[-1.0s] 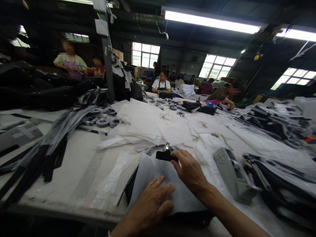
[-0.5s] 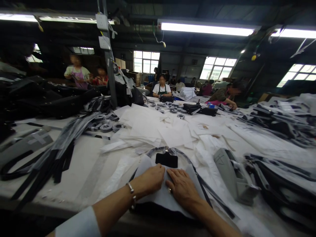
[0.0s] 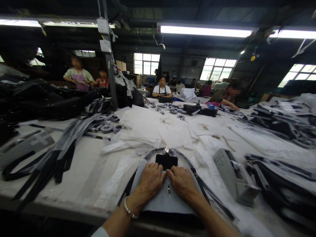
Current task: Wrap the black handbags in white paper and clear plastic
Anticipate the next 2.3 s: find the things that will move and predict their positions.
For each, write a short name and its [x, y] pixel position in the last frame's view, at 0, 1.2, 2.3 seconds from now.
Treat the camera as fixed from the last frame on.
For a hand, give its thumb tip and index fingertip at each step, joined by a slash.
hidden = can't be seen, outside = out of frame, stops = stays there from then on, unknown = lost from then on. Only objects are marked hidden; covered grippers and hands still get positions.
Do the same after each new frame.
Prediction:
black handbag with clasp flap: [167, 186] [166, 193] [166, 192]
thin white wrapping sheet: [167, 191] [164, 200] [159, 194]
left hand: [164, 172]/[161, 173] [153, 172]/[158, 174] [158, 208]/[173, 203]
right hand: [169, 171]/[171, 175] [169, 174]/[174, 179] [169, 187]/[165, 183]

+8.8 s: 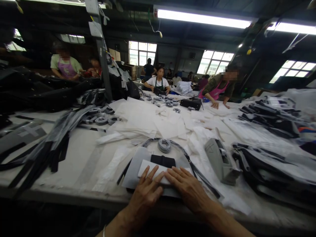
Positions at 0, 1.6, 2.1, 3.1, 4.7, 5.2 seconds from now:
black handbag with clasp flap: [159, 173] hidden [160, 174] [158, 171] [151, 170] [160, 174]
thin white wrapping sheet: [156, 172] hidden [157, 172] [159, 171] [155, 165] [157, 172]

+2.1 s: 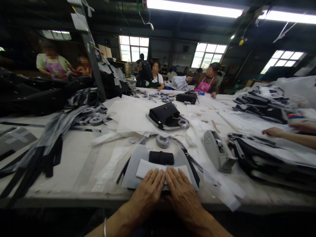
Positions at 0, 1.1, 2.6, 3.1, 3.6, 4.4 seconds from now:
thin white wrapping sheet: [156, 169] [158, 167] [154, 162] [155, 169] [157, 164] [156, 167]
folded white foam pad: [162, 172] [162, 170] [159, 167] [165, 169] [168, 168] [165, 169]
white foam tube: hidden hidden hidden hidden [188, 211] [157, 188]
left hand: [160, 188]/[166, 177] [156, 182]/[166, 171] [159, 182]/[167, 172] [162, 188]/[168, 174] [163, 178]/[164, 174] [165, 183]/[169, 172]
right hand: [165, 192]/[164, 174] [172, 176]/[166, 170] outside unknown

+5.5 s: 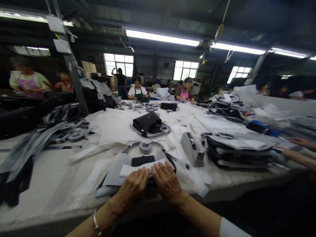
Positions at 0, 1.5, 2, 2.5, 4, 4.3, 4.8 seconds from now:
black handbag with clasp flap: [142, 173] [131, 150] [127, 153] [138, 161] [144, 167] stops
thin white wrapping sheet: [137, 170] [121, 145] [117, 146] [127, 161] [139, 168] stops
folded white foam pad: [143, 170] hidden hidden [134, 159] [148, 167] stops
white foam tube: [129, 187] [127, 152] [124, 155] [139, 171] [127, 186] stops
clear plastic strip: hidden [176, 169] [153, 167] hidden [157, 149] [157, 147] [158, 156]
left hand: [140, 182]/[149, 171] [122, 161]/[119, 154] [120, 164]/[114, 157] [133, 172]/[140, 161] [151, 176]/[154, 169] stops
right hand: [155, 176]/[151, 169] [170, 163]/[172, 169] [146, 155]/[145, 155] unknown

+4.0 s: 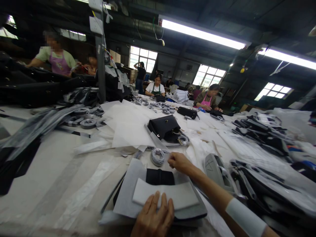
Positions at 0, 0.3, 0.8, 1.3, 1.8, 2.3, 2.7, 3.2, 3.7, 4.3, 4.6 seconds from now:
white foam tube: [133, 217] [132, 218] [133, 218] [132, 219] [133, 220] [132, 219] [134, 219] [140, 218] [146, 219] [132, 218] [135, 220]
clear plastic strip: [172, 165] [172, 162] [177, 179] [179, 194] [180, 196] [179, 210] outside outside outside outside [189, 218]
left hand: [168, 213]/[172, 202] [167, 213]/[171, 201] [167, 216]/[172, 201] [166, 214]/[174, 197] [166, 213]/[177, 196] [170, 216]/[179, 206] [170, 221]/[178, 207] [169, 218]/[178, 206] [170, 219]/[178, 207] [171, 217]/[177, 207] [173, 212]/[176, 206]
right hand: [170, 163]/[169, 163] [171, 163]/[169, 163] [181, 176]/[176, 176] [186, 196]/[184, 201] [187, 200]/[185, 208] [187, 218]/[182, 220] outside outside outside outside [181, 221]/[186, 231]

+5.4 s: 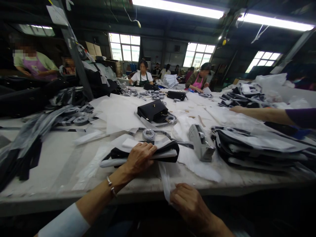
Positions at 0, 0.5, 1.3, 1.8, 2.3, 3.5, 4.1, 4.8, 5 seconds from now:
thin white wrapping sheet: [139, 144] [140, 156] stops
folded white foam pad: [139, 143] [148, 158] [144, 158] [146, 160] stops
white foam tube: [138, 159] [130, 173] hidden hidden hidden hidden hidden hidden hidden
clear plastic strip: [165, 181] [163, 160] [161, 160] [161, 159] [162, 159] [161, 155] stops
piece of clear tape: hidden hidden hidden hidden hidden hidden [209, 140] [183, 157] [159, 159]
left hand: [151, 157]/[155, 152] [156, 170]/[160, 164] [160, 166]/[160, 163] [163, 170]/[164, 165] [162, 172]/[164, 165] [159, 171]/[164, 164] [158, 170]/[164, 164] [159, 171]/[164, 164] [160, 172]/[165, 165]
right hand: [176, 198]/[173, 207] [172, 178]/[164, 182] [159, 158]/[161, 160] [159, 158]/[161, 160] [158, 159]/[162, 159] [202, 134]/[204, 140] [210, 141]/[215, 138] [185, 159]/[189, 157] [165, 161]/[163, 157]

